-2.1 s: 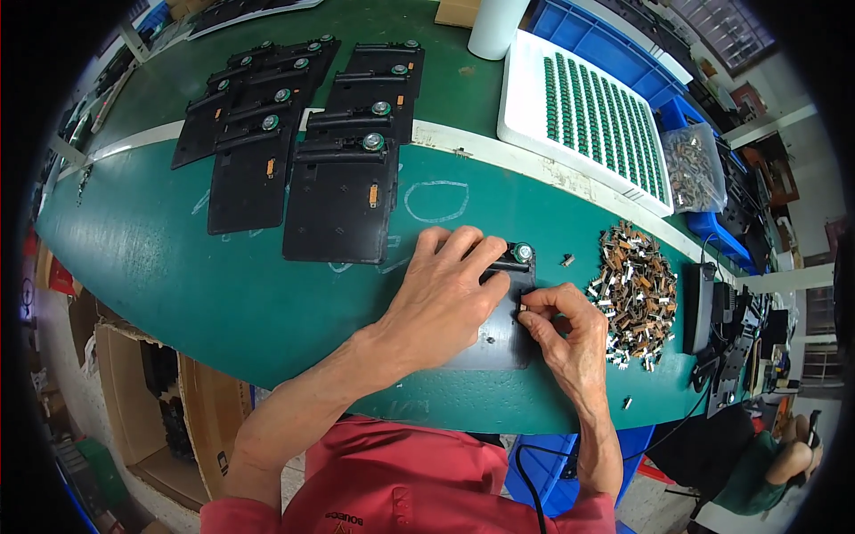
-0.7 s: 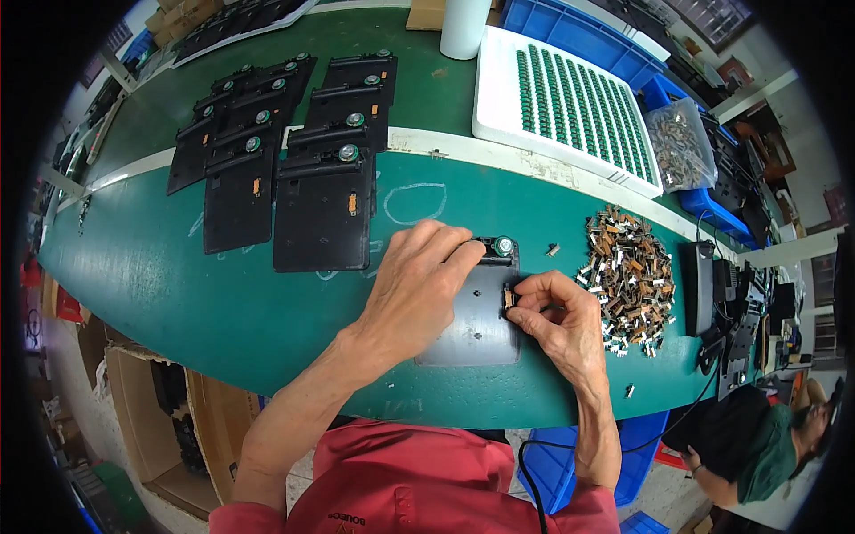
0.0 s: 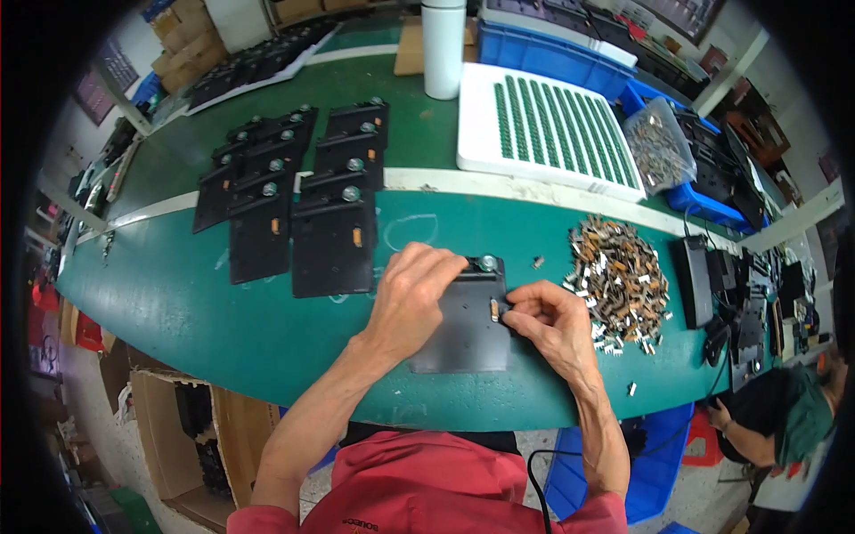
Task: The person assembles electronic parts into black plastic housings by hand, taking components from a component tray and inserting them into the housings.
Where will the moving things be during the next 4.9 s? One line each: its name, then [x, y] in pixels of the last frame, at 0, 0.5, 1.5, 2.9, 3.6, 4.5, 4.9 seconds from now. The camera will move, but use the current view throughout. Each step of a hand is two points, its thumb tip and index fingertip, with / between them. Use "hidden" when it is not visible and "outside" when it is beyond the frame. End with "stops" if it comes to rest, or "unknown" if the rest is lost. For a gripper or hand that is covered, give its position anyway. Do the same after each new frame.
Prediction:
black plastic housing: [461, 316] [333, 292] [208, 227] stops
small brown slide switch: [494, 310] [364, 276] [217, 217] stops
black plastic housing: hidden hidden hidden hidden [195, 403] [144, 407] [396, 314]
left hand: [438, 284]/[459, 264] [315, 256]/[323, 224] [199, 216]/[200, 190] [234, 471]/[221, 471] [207, 429]/[193, 416] [148, 445]/[130, 421] [328, 315]/[358, 261]
right hand: [508, 319]/[511, 302] [530, 303]/[524, 306] [531, 318]/[534, 320] [547, 294]/[551, 291] [558, 297]/[561, 296] [543, 293]/[544, 295] [503, 344]/[492, 295]

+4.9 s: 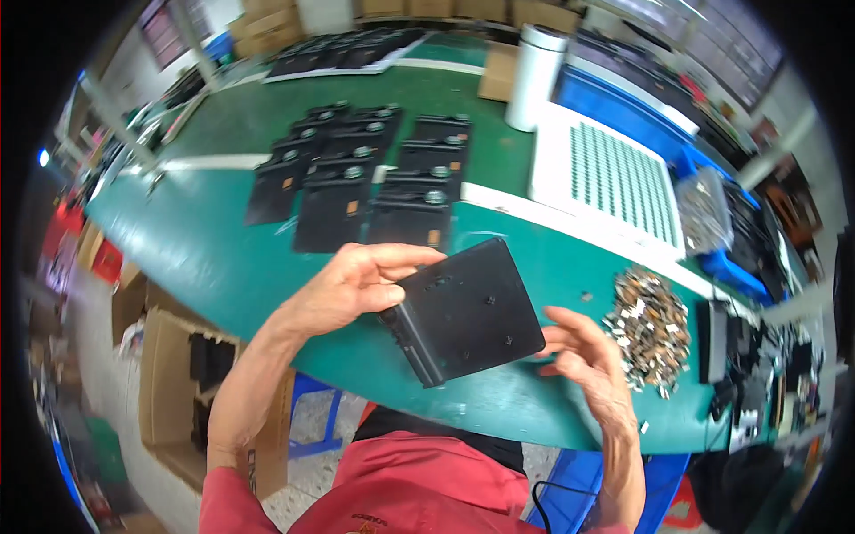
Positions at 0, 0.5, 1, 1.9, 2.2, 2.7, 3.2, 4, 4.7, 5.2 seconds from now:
black plastic housing: [465, 311] [549, 322] [539, 321] [524, 321] [521, 327] [524, 321] [526, 327] [511, 334] stops
round green and silver component: hidden hidden hidden hidden hidden [579, 135] [601, 133] [559, 288] stops
left hand: [400, 297]/[440, 255] [515, 303]/[520, 264] [511, 289]/[527, 262] [523, 297]/[541, 275] [521, 299]/[540, 282] [526, 307]/[547, 290] [529, 306]/[552, 290] [517, 301]/[534, 286] stops
right hand: [552, 357]/[546, 314] [578, 356]/[572, 338] [534, 388]/[522, 377] [604, 193]/[601, 186] [588, 137]/[583, 133] [581, 140]/[581, 140] [606, 128]/[601, 133] [556, 303]/[556, 284] [548, 309]/[555, 289] [557, 305]/[558, 289]

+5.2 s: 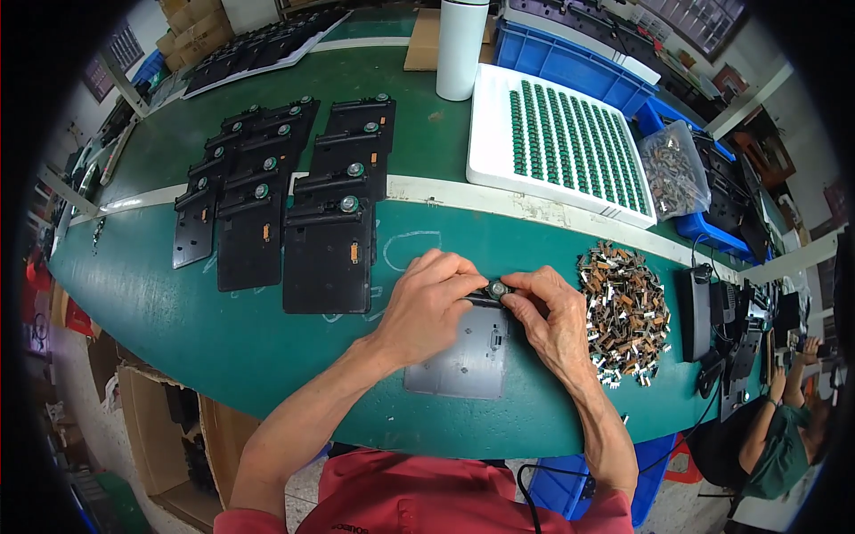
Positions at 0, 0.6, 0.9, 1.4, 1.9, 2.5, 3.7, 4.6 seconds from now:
small brown slide switch: [545, 290] [545, 290] [545, 290] [545, 290] [545, 290] [545, 290] [516, 330] [516, 341]
right hand: [508, 300]/[507, 282] [509, 300]/[502, 282] [510, 298]/[505, 281] [509, 299]/[505, 283] [519, 298]/[515, 281] [553, 263]/[550, 249] [527, 339]/[526, 318] [517, 357]/[517, 328]

